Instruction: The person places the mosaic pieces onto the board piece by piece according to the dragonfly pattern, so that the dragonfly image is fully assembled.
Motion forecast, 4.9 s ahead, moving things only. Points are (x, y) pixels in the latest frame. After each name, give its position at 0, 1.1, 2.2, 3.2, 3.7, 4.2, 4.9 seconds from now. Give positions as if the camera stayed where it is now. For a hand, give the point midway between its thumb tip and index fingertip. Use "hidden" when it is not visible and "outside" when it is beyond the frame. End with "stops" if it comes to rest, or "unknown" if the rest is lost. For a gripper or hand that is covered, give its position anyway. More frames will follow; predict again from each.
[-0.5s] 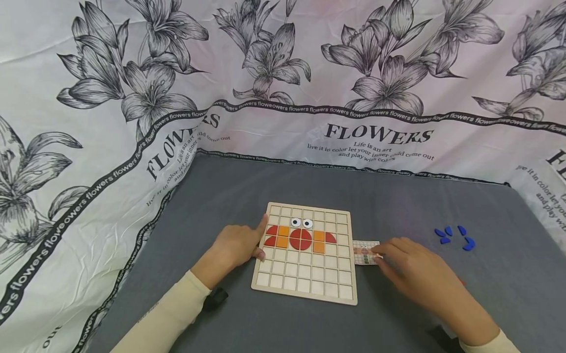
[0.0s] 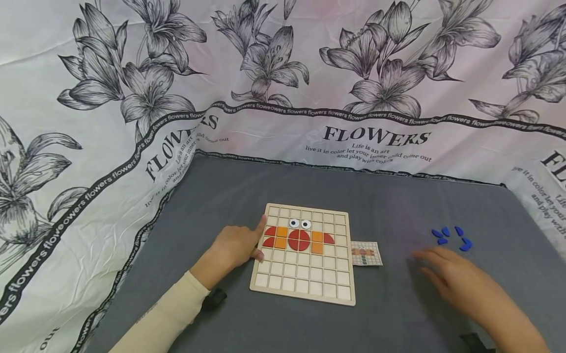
red quarter-circle mosaic piece: hidden (447, 281) (436, 270) (366, 259) (338, 251) (331, 249) (329, 249)
right hand: (418, 263) (446, 285) (433, 269) (366, 260) (342, 252) (338, 250) (335, 254)

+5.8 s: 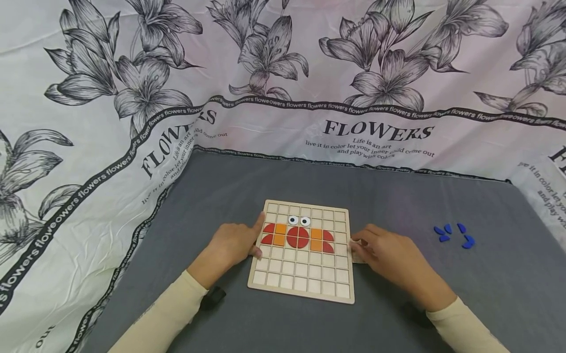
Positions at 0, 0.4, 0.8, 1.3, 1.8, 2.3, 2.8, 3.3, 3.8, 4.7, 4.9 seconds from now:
blue half-circle mosaic piece: (444, 238) (444, 238) (444, 238) (444, 238) (444, 238) (444, 236) hidden hidden hidden (464, 259) (464, 259)
right hand: (357, 244) (385, 241) (415, 239) (445, 242) (446, 242) (447, 242) (446, 238) (438, 232) (440, 236) (340, 247) (323, 248)

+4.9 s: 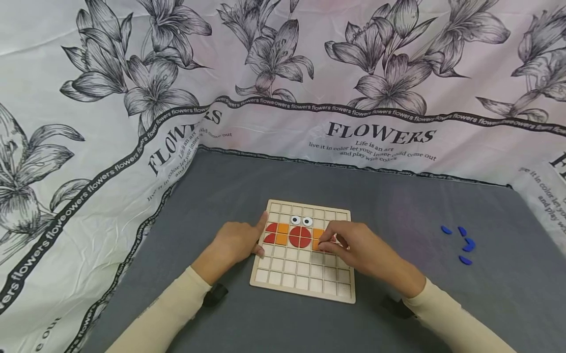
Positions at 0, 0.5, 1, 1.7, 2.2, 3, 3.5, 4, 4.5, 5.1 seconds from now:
right hand: (325, 248) (299, 250) (297, 252) (299, 256) (299, 255) (353, 237) (425, 235) (471, 248) stops

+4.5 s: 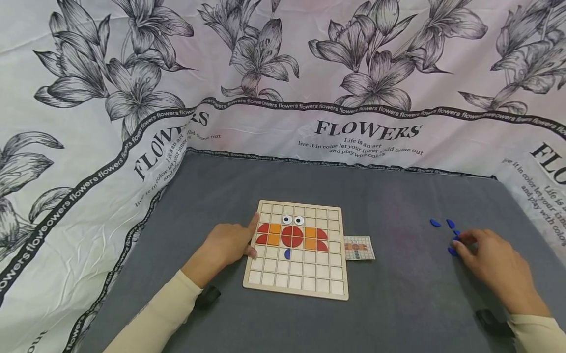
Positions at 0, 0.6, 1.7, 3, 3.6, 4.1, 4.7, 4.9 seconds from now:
blue half-circle mosaic piece: (457, 240) (454, 234) (406, 228) (304, 256) (296, 260) (293, 256) stops
right hand: (458, 240) (456, 238) (408, 232) (312, 261) (306, 261) (303, 258) stops

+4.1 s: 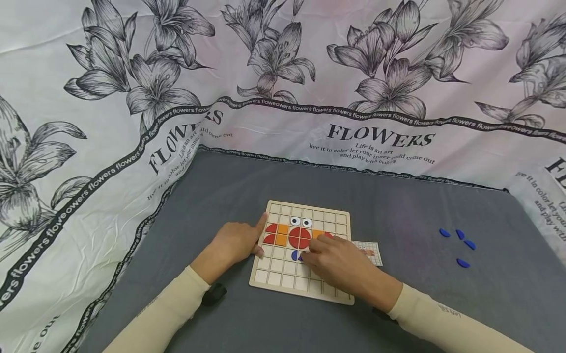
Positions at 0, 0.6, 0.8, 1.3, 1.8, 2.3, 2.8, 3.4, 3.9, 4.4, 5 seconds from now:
right hand: (311, 260) (311, 258) (311, 259) (319, 255) (348, 246) (387, 239) (446, 237) (452, 234) (450, 232) (453, 230) (436, 229)

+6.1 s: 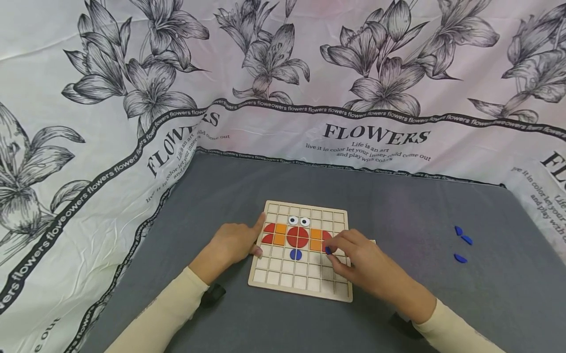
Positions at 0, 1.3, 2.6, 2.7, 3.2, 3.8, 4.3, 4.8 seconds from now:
blue half-circle mosaic piece: (328, 250) (291, 265) stops
right hand: (331, 252) (291, 267) (296, 269) (296, 269) (305, 273) (343, 255) (417, 238) (473, 238)

